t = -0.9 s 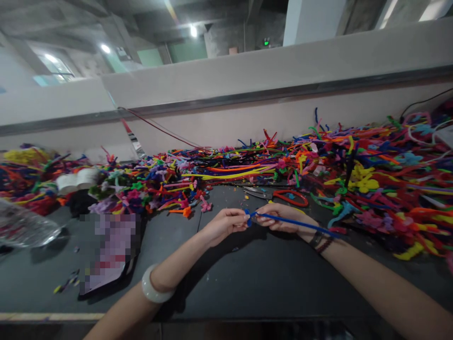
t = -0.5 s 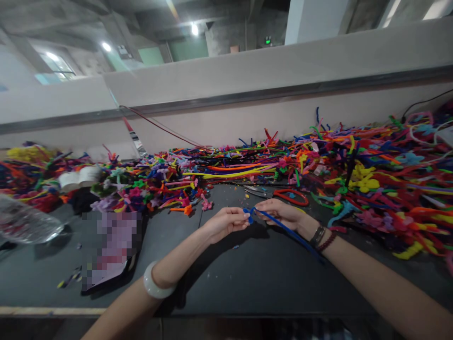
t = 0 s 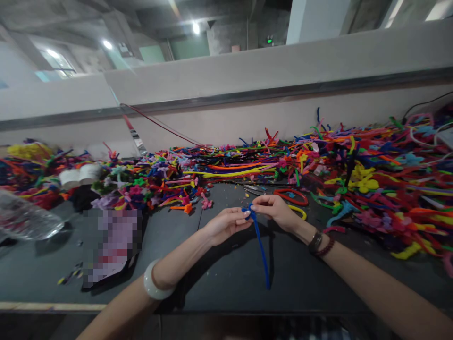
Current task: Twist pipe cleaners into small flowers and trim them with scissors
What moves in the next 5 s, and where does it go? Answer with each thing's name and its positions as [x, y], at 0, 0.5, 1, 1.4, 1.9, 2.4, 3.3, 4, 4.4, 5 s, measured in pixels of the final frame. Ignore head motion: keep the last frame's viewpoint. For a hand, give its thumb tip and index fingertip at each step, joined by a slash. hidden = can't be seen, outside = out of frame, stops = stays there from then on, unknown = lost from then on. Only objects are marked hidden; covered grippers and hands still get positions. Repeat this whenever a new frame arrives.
blue pipe cleaner: [258, 232] [243, 229] [249, 212] [250, 219] [249, 213] [243, 223] [250, 215] [239, 224] [249, 219] [245, 217]
left hand: [249, 214]/[248, 213] [250, 211]/[249, 211] [251, 215]/[254, 216] [246, 222]/[257, 221] [249, 216]/[255, 217] [253, 214]/[251, 217] [246, 217]/[253, 215] [247, 217]/[247, 223] [246, 219]/[253, 221] [245, 218]/[249, 221]
right hand: [252, 207]/[251, 207] [250, 205]/[250, 204] [253, 204]/[258, 215] [252, 216]/[258, 224] [253, 210]/[255, 219] [253, 205]/[257, 211] [253, 212]/[258, 219] [252, 216]/[252, 221] [253, 218]/[257, 224] [250, 214]/[256, 222]

